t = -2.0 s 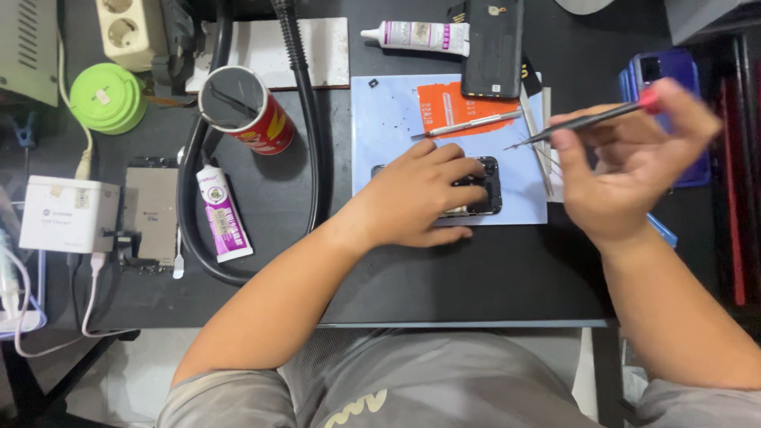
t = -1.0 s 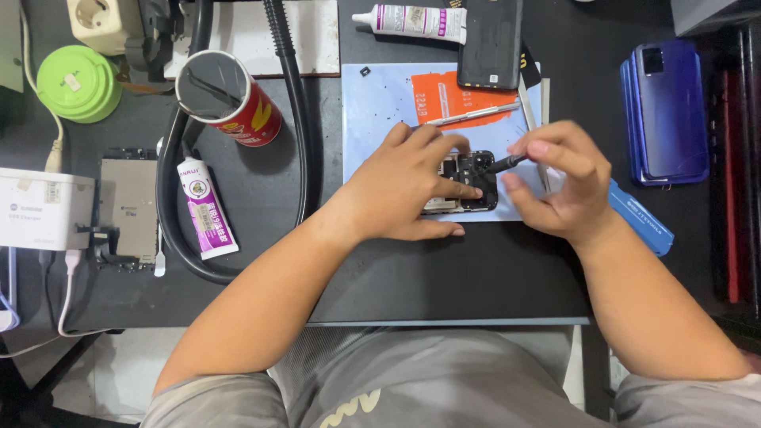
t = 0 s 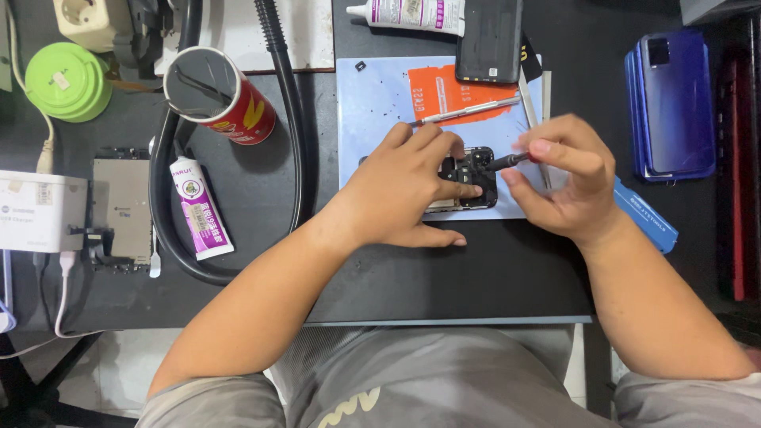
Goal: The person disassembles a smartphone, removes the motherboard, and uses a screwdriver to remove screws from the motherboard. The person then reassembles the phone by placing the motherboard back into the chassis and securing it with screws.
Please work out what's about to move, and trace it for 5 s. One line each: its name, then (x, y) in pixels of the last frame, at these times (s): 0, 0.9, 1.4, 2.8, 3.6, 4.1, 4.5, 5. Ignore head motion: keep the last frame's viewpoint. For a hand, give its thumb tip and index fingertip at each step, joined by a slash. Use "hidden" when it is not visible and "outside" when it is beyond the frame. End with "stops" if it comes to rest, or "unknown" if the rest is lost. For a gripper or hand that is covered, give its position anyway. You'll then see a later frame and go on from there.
black precision screwdriver with red cap: (514, 158) (500, 153) (541, 126) (549, 130) (533, 152) (537, 153) (524, 162) (525, 162)
left hand: (459, 244)/(477, 190) (440, 214)/(464, 191) (434, 216)/(450, 194) (395, 118)/(388, 109) (463, 192)/(448, 173) (460, 186)/(442, 168) (455, 185)/(436, 169) (456, 193)/(435, 178)
right hand: (503, 163)/(538, 139) (484, 166)/(518, 138) (517, 143)/(582, 104) (521, 145)/(600, 102) (498, 172)/(586, 127) (505, 168)/(590, 132) (502, 176)/(577, 147) (500, 178)/(579, 143)

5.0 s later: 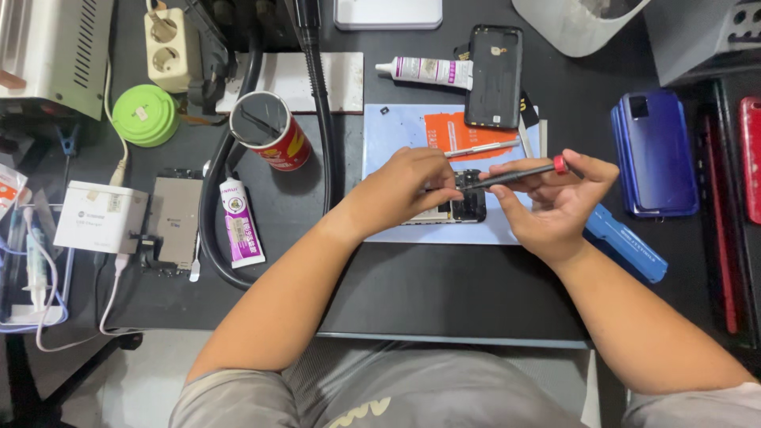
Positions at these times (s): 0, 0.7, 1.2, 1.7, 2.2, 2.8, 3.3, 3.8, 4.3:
black precision screwdriver with red cap: (515, 176) (516, 174) (517, 178) (504, 185) (504, 185) (505, 183) (500, 185) (529, 160) (526, 160)
left hand: (460, 201)/(443, 188) (468, 224)/(460, 184) (451, 244)/(465, 208) (453, 243)/(463, 206) (450, 225)/(464, 207) (450, 224)/(462, 205) (449, 223)/(463, 205) (465, 214)/(463, 190) (473, 198)/(470, 191)
right hand: (496, 191)/(556, 159) (498, 188)/(558, 157) (502, 189)/(542, 159) (498, 195)/(523, 169) (505, 193)/(526, 171) (497, 193)/(525, 168) (491, 204)/(513, 173) (507, 181)/(563, 139) (501, 182)/(560, 142)

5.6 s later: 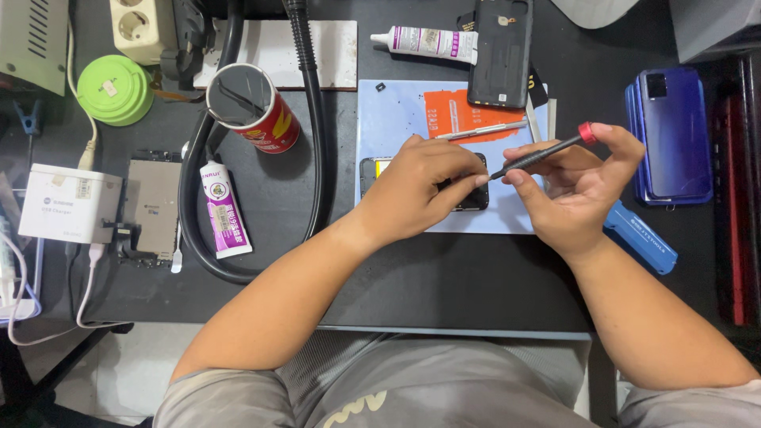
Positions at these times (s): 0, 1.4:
right hand: (509, 174)/(584, 136) (523, 164)/(607, 137)

